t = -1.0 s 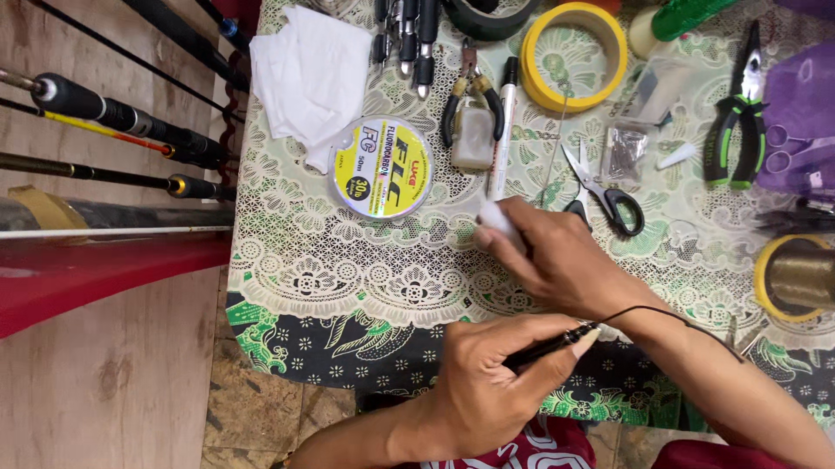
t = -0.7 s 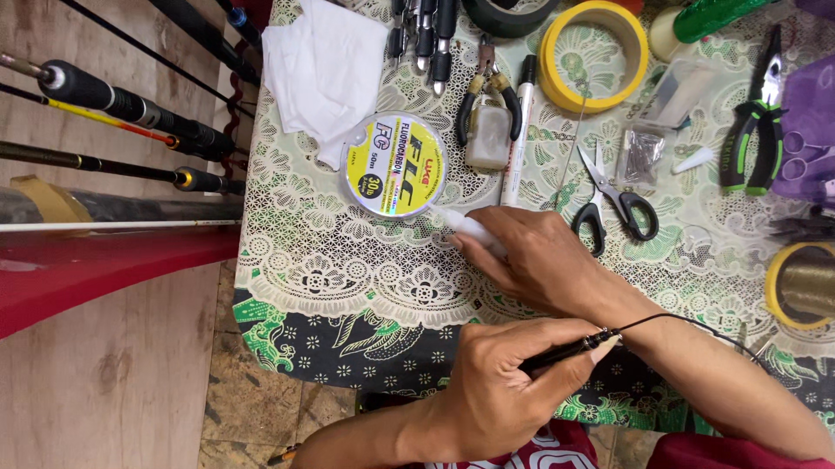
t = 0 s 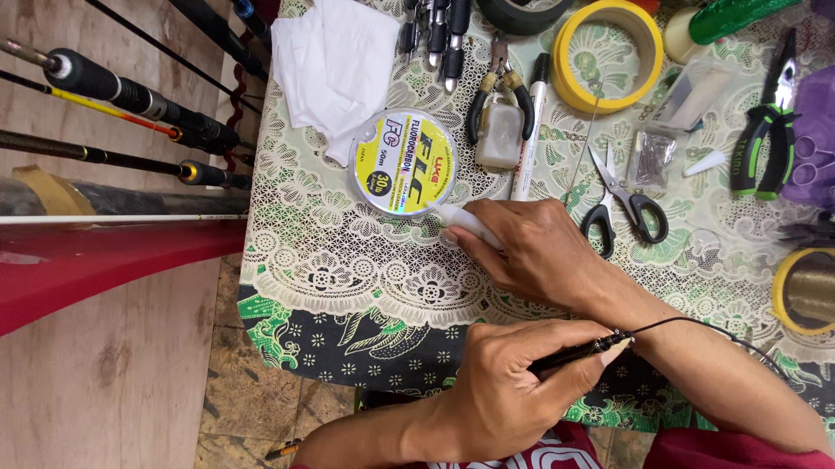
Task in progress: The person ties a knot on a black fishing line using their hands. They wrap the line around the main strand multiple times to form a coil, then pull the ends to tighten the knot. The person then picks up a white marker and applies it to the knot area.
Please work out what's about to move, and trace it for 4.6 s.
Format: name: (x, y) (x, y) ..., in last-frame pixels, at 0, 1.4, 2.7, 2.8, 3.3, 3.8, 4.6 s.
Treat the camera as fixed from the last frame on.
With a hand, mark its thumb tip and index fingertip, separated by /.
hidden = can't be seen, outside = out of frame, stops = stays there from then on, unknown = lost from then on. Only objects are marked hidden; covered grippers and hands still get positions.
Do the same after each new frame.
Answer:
small white glue bottle: (470, 224) (525, 231) outside (822, 71) (781, 44) (788, 51) (788, 51)
black rod tip with black line: (584, 350) (585, 352) (570, 344) stops
left hand: (605, 352)/(608, 330) (606, 356)/(612, 331) (601, 351)/(594, 327) (599, 352)/(592, 325) (601, 352)/(596, 332) (598, 350)/(593, 330) (593, 348)/(590, 323)
right hand: (454, 235)/(479, 235) (510, 245)/(511, 223) (787, 96)/(806, 98) (782, 74)/(802, 70) (758, 68)/(773, 44) (696, 123)/(704, 133) (517, 220)/(514, 227)

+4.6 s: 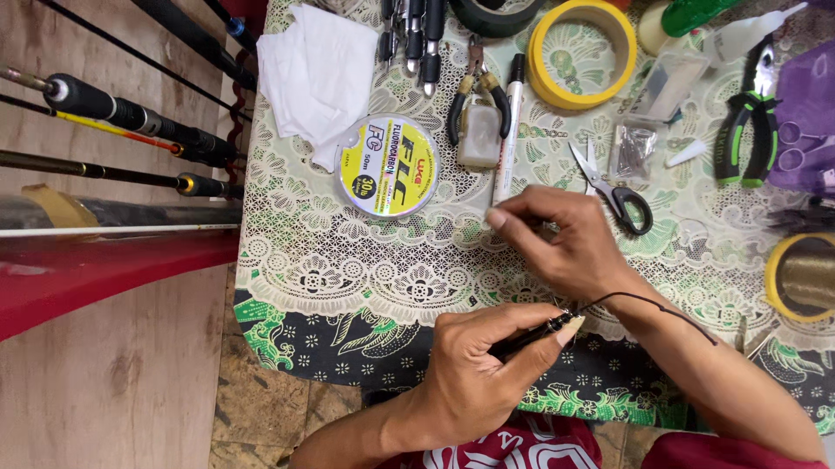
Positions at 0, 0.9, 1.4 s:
long thin metal needle: hidden (473, 219) (548, 250)
right hand: (492, 216)/(491, 223) (475, 222)/(479, 224) (565, 262)/(564, 266)

